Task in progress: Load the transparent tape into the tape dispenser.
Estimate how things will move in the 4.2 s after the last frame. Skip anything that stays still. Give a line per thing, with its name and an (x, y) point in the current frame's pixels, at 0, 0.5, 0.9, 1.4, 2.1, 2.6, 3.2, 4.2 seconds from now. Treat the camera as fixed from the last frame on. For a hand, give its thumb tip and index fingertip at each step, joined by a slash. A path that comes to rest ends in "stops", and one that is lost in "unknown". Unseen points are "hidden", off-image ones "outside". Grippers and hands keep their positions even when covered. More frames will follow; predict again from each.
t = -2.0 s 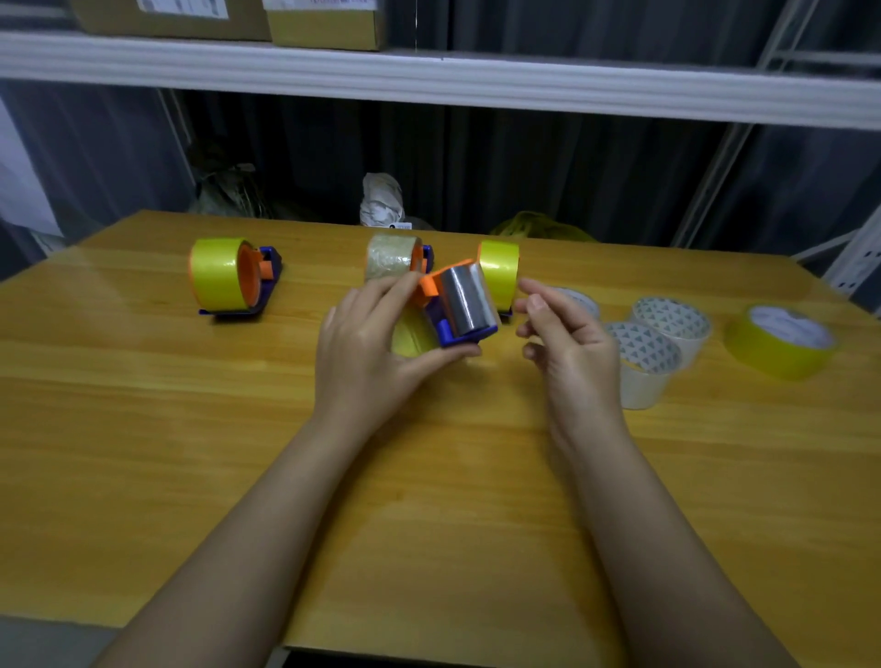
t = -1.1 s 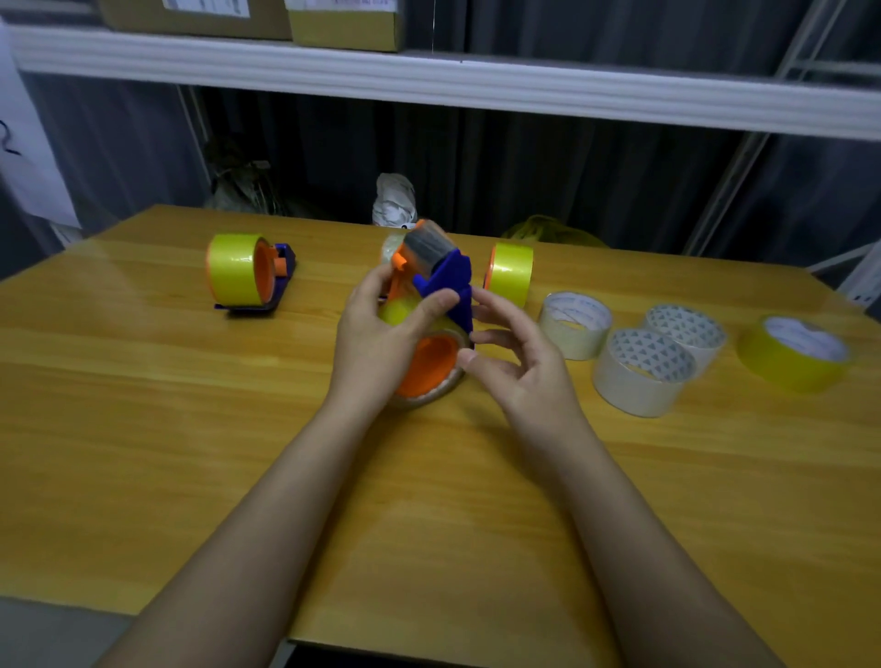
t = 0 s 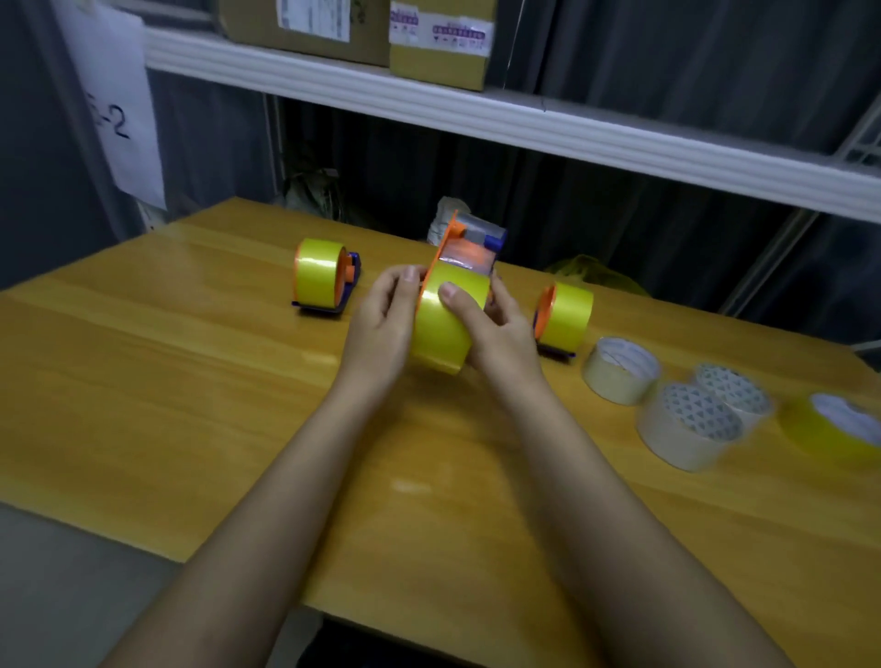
orange and blue dispenser with yellow tape: (454, 299) (382, 286) (385, 281) (391, 276) (376, 284) stops
orange and blue tape dispenser: (486, 296) (486, 296) (453, 309) (436, 304) (509, 361) (509, 409) (516, 433) (518, 421)
transparent tape roll: (469, 282) (469, 282) (463, 276) (456, 267) (515, 296) (533, 343) (526, 370) (512, 361)
left hand: (411, 266)/(435, 270) (366, 277)/(353, 250) (356, 252)/(356, 251) (397, 259)/(399, 246) (513, 278)/(511, 244) (496, 298)/(505, 318) (501, 385)/(514, 361) (513, 390)/(520, 372)
right hand: (440, 291)/(455, 273) (369, 241)/(386, 265) (437, 262)/(448, 224) (438, 291)/(461, 223) (563, 256)/(530, 269) (535, 335)/(527, 318) (530, 366)/(517, 348) (541, 360)/(521, 345)

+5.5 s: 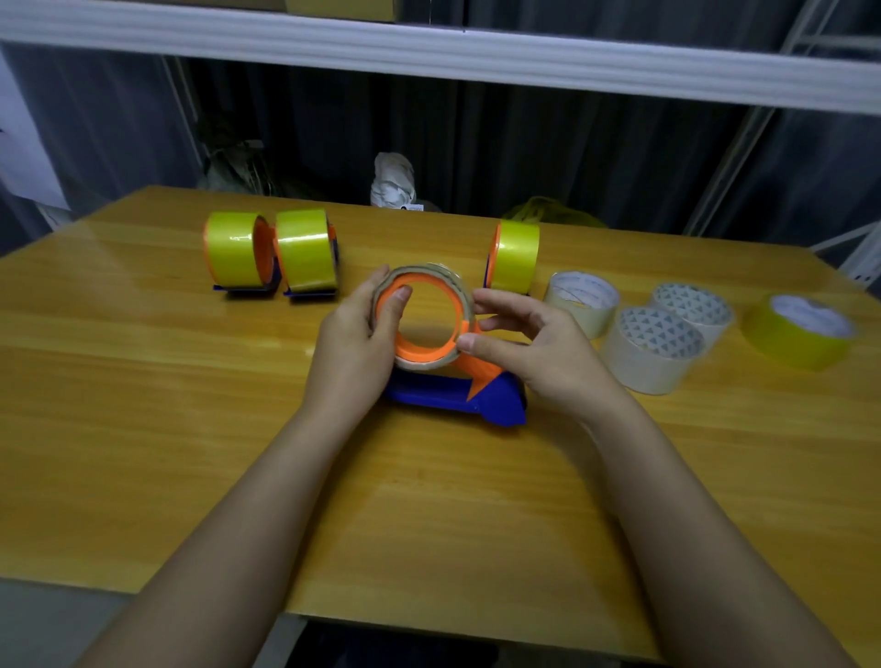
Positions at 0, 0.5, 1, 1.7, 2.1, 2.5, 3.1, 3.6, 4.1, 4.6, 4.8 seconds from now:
orange and blue tape dispenser: (454, 369) (465, 372) (474, 367) (475, 367) (473, 370) (472, 374) (471, 375) (473, 378) (468, 369) (464, 362) (461, 364)
transparent tape roll: (424, 315) (440, 321) (449, 317) (449, 320) (448, 321) (447, 325) (446, 321) (441, 320) (443, 319) (439, 313) (437, 312)
left hand: (403, 286)/(390, 266) (412, 285)/(424, 255) (425, 287)/(421, 249) (425, 294)/(424, 255) (422, 296)/(424, 255) (421, 300)/(425, 264) (434, 304)/(431, 261) (469, 324)/(430, 266) (418, 309)/(419, 256) (415, 304)/(413, 253) (413, 303)/(409, 253)
right hand: (458, 341)/(468, 289) (472, 344)/(479, 294) (490, 340)/(486, 290) (496, 344)/(489, 293) (490, 345)/(490, 296) (480, 351)/(488, 293) (471, 343)/(483, 289) (461, 344)/(475, 288) (472, 342)/(480, 290) (468, 339)/(481, 284) (467, 336)/(478, 282)

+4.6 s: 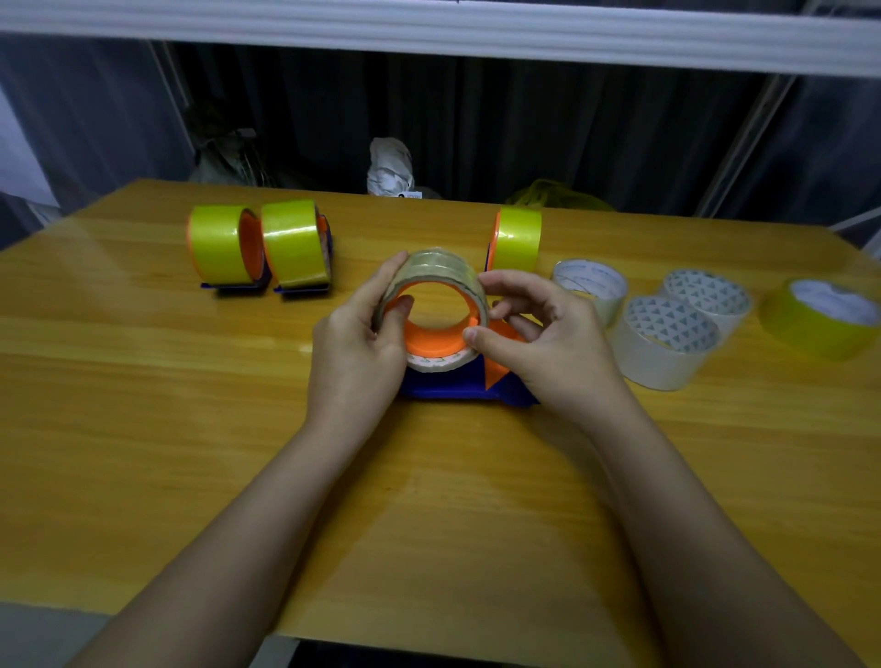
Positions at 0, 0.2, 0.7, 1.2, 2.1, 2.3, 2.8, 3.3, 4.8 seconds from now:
orange and blue tape dispenser: (460, 361) (457, 363) (453, 339) (458, 330) (435, 325) (436, 325) (438, 331) (443, 344) (445, 254)
transparent tape roll: (432, 309) (431, 308) (427, 297) (445, 288) (431, 290) (430, 292) (426, 302) (441, 316) (401, 292)
left hand: (407, 299)/(403, 244) (405, 298)/(399, 245) (401, 291)/(399, 242) (414, 304)/(381, 240) (384, 312)/(383, 244) (381, 313)/(384, 246) (404, 297)/(398, 263) (415, 314)/(415, 263) (362, 280)/(362, 261)
right hand: (464, 336)/(477, 277) (462, 333)/(473, 275) (442, 342)/(475, 250) (472, 308)/(489, 243) (469, 316)/(483, 264) (467, 318)/(480, 268) (458, 315)/(460, 267) (461, 311)/(452, 272) (478, 303)/(481, 298)

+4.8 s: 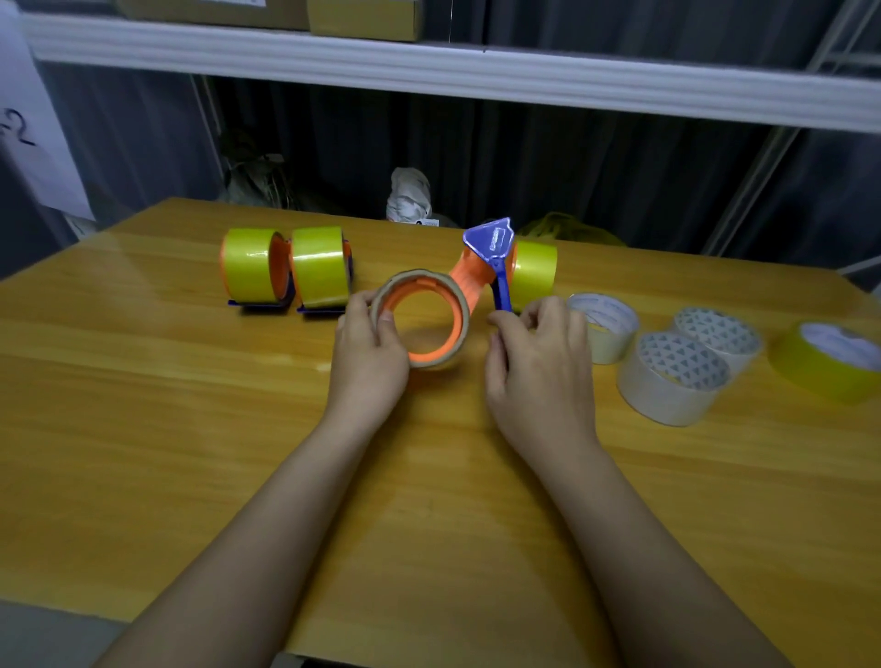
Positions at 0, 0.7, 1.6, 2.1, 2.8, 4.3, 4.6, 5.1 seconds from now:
orange and blue tape dispenser: (465, 285) (485, 279) (463, 274) (465, 272) (461, 278) (437, 288) (436, 293) (429, 289)
transparent tape roll: (420, 318) (452, 332) (461, 342) (475, 331) (478, 342) (460, 335) (467, 336) (473, 330)
left hand: (384, 306)/(385, 287) (417, 325)/(409, 291) (429, 325)/(410, 324) (398, 270)/(431, 306) (431, 303)/(456, 315) (411, 282)/(436, 301) (407, 278)/(433, 301) (385, 274)/(417, 302)
right hand: (495, 334)/(498, 329) (481, 339)/(473, 308) (489, 333)/(490, 313) (500, 331)/(498, 294) (450, 323)/(489, 299) (432, 359)/(471, 274) (440, 345)/(478, 272) (440, 357)/(484, 282)

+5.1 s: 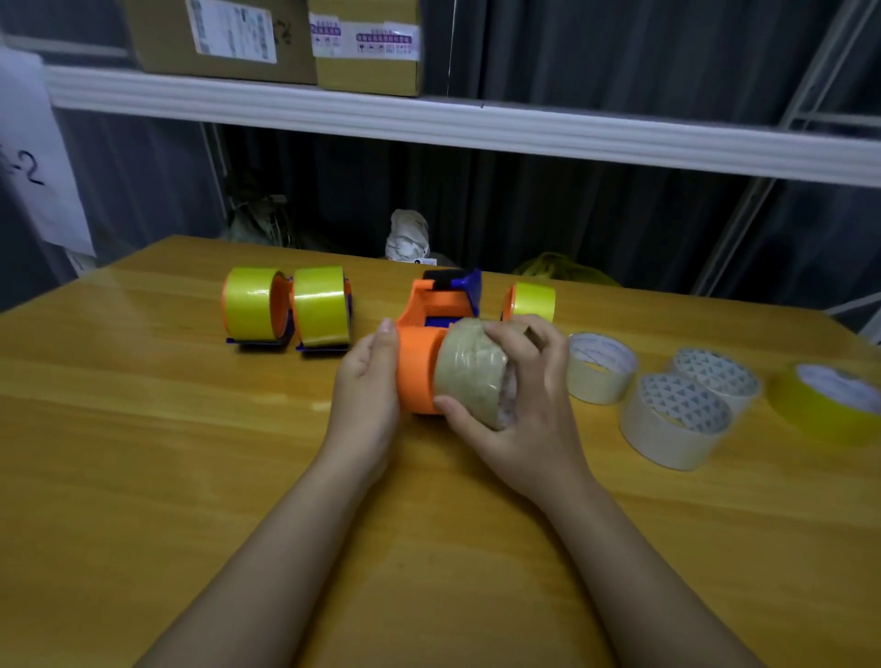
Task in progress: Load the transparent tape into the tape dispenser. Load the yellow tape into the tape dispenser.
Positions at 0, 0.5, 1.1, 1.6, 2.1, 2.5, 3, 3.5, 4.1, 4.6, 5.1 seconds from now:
orange and blue tape dispenser: (431, 331) (431, 322) (422, 295) (589, 215) (836, 256) (818, 263) (650, 188) (465, 230) (474, 260) (465, 238) (503, 259)
transparent tape roll: (475, 372) (490, 399) (498, 404) stops
yellow tape roll: (827, 404) (827, 404) (827, 404) (827, 404) (827, 404) (823, 401) (714, 261) (517, 289) (519, 315) (513, 287) (551, 322)
left hand: (388, 315)/(419, 343) (395, 315)/(412, 359) (399, 294)/(421, 325) (571, 212)/(573, 259) (814, 242)/(825, 278) (805, 241)/(802, 270) (626, 179)/(648, 214) (446, 229)/(467, 256) (461, 275)/(477, 277) (492, 263)/(474, 245) (479, 245)/(499, 277)
right hand: (442, 400)/(486, 324) (453, 417)/(499, 321) (549, 318)/(564, 280) (698, 320)/(708, 294) (800, 392)/(855, 347) (808, 394)/(833, 371) (717, 245)/(743, 251) (533, 265)/(511, 264) (546, 290)/(541, 276) (534, 261)/(529, 252) (588, 256)/(534, 279)

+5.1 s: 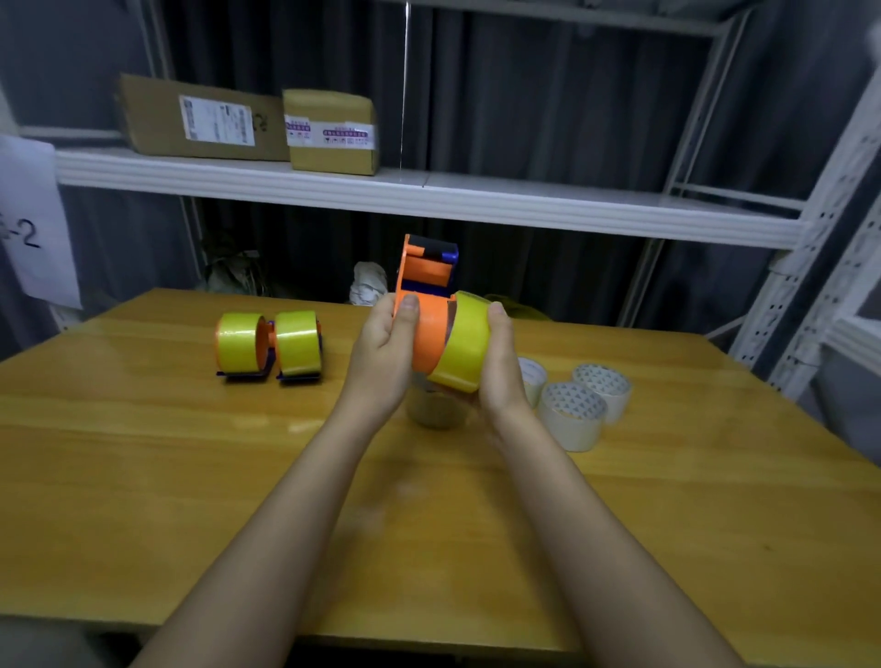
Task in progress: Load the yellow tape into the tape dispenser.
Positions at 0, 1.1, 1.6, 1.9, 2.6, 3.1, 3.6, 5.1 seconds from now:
orange and blue tape dispenser: (427, 300) (434, 319) (431, 310) (433, 321) (451, 322) (441, 318) (443, 321) (441, 333)
yellow tape roll: (464, 342) (451, 360) (435, 356) (435, 366) (428, 370) (425, 361) (429, 367) (425, 374)
left hand: (409, 292)/(426, 312) (398, 305)/(425, 315) (401, 301)/(426, 313) (404, 319)/(428, 336) (400, 327)/(437, 343) (405, 333)/(433, 341) (413, 334)/(437, 348) (414, 342)/(441, 356)
right hand: (479, 297)/(456, 313) (410, 389)/(467, 316) (398, 392)/(451, 314) (400, 401)/(451, 325) (400, 411)/(439, 330) (425, 368)/(460, 311) (432, 365)/(439, 333) (417, 388)/(427, 335)

